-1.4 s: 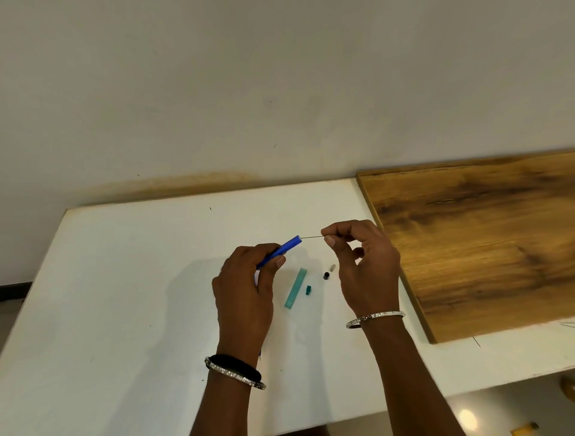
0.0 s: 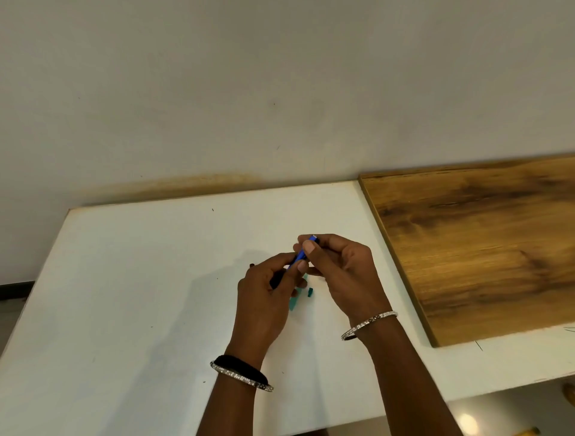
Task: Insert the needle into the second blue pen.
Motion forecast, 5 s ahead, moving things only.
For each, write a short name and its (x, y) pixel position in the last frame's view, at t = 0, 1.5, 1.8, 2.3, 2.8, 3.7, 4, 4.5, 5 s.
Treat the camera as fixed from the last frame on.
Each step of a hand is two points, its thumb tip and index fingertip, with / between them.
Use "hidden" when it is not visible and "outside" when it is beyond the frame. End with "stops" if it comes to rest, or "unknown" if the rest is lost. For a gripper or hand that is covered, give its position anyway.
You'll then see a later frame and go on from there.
blue mechanical pen with black grip: (289, 266) (297, 264) (278, 262) (279, 263) (274, 271) (280, 263) (280, 267) (285, 269) (281, 264)
small white eraser plug: hidden (336, 269) (328, 237) (322, 247) (317, 262) (316, 241) (316, 246) hidden hidden
small black pen cap: (326, 280) (326, 280) (326, 280) (326, 280) (326, 280) (327, 279) (332, 247) (323, 251) (313, 241)
left hand: (302, 260)/(308, 253) (294, 265)/(302, 260) (275, 265)/(280, 253) (275, 264)/(279, 251) (268, 268)/(276, 259) (275, 267)/(280, 257) (276, 269)/(282, 259) (280, 272)/(285, 260) (279, 267)/(283, 258)
right hand: (308, 245)/(303, 237) (339, 274)/(345, 261) (333, 237)/(331, 235) (329, 245)/(328, 244) (321, 260)/(319, 257) (320, 279)/(323, 270) (336, 246)/(334, 240) (325, 249)/(324, 241) (315, 244)/(309, 237)

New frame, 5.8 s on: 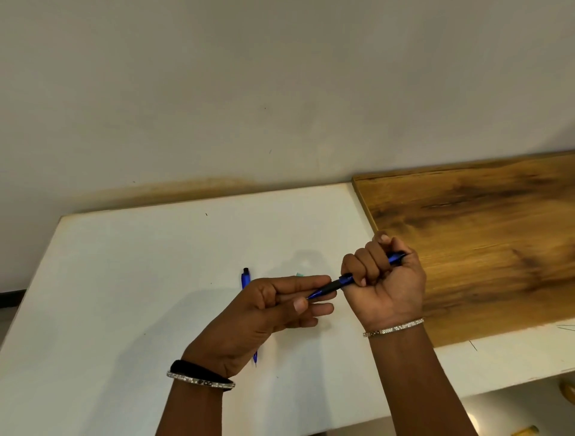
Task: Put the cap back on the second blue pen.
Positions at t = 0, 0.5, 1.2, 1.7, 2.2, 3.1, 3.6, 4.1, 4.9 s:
blue mechanical pen with black grip: (356, 276) (352, 276) (362, 278) (366, 276) (368, 279) (372, 277) (359, 267) (286, 278) (245, 317)
small black pen cap: (403, 254) (400, 253) (416, 255) (423, 258) (426, 262) (429, 264) (412, 247) (316, 226) (261, 269)
left hand: (308, 301)/(325, 279) (308, 295)/(325, 275) (308, 299)/(319, 293) (298, 292)/(312, 287) (295, 289)/(312, 285) (298, 289)/(315, 282) (278, 273)/(288, 268) (240, 281)/(238, 283) (249, 293)/(241, 296)
right hand: (387, 238)/(383, 244) (380, 238)/(381, 239) (406, 238)/(393, 240) (412, 240)/(402, 244) (418, 244)/(404, 252) (421, 245)/(410, 254) (411, 236)/(392, 236) (293, 249)/(298, 256) (255, 287)/(271, 283)

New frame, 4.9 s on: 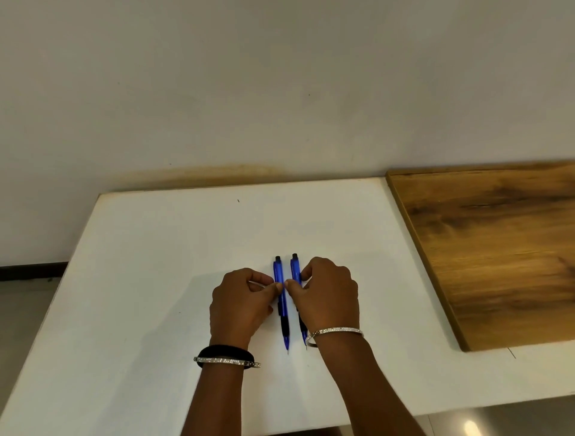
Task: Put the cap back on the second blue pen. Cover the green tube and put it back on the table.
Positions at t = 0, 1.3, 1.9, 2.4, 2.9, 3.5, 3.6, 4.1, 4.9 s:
translucent green tube: (324, 284) (324, 284) (326, 279) (331, 260) (335, 244) (329, 251) (326, 252) stops
small dark green tube cap: (335, 288) (335, 288) (336, 280) (355, 267) (342, 259) (356, 244) (356, 243) (344, 252) (346, 251)
left hand: (281, 280)/(274, 282) (274, 259)/(275, 263) (324, 277)/(314, 269) (332, 265)/(325, 265) (334, 252)/(330, 252) (320, 255)/(320, 252) (315, 253)/(317, 250) (308, 250)/(315, 248) (312, 253)/(314, 249)
right hand: (287, 274)/(303, 272) (337, 245)/(343, 255) (333, 284)/(339, 279) (355, 264)/(360, 268) (333, 264)/(340, 255) (351, 252)/(357, 245) (350, 250)/(355, 242) (345, 256)/(342, 246) (349, 255)/(344, 242)

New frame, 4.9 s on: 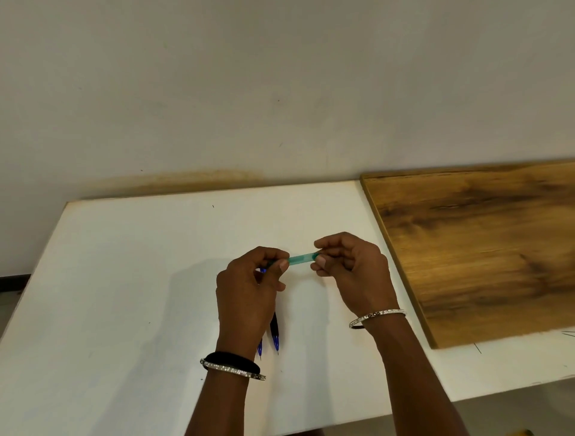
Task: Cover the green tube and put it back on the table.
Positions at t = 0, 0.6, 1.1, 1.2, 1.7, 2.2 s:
translucent green tube: (297, 260) (300, 262) (301, 264) (303, 261) (309, 279) (292, 296)
small dark green tube cap: (318, 255) (320, 258) (318, 252) (317, 248) (318, 259) (289, 275)
left hand: (286, 258)/(287, 255) (290, 261)/(290, 258) (297, 267)/(292, 267) (298, 266)/(293, 267) (251, 258)/(249, 261) (250, 265)/(249, 264)
right hand: (323, 259)/(318, 247) (325, 260)/(320, 249) (319, 253)/(321, 245) (317, 254)/(319, 240) (300, 272)/(315, 271) (279, 289)/(298, 283)

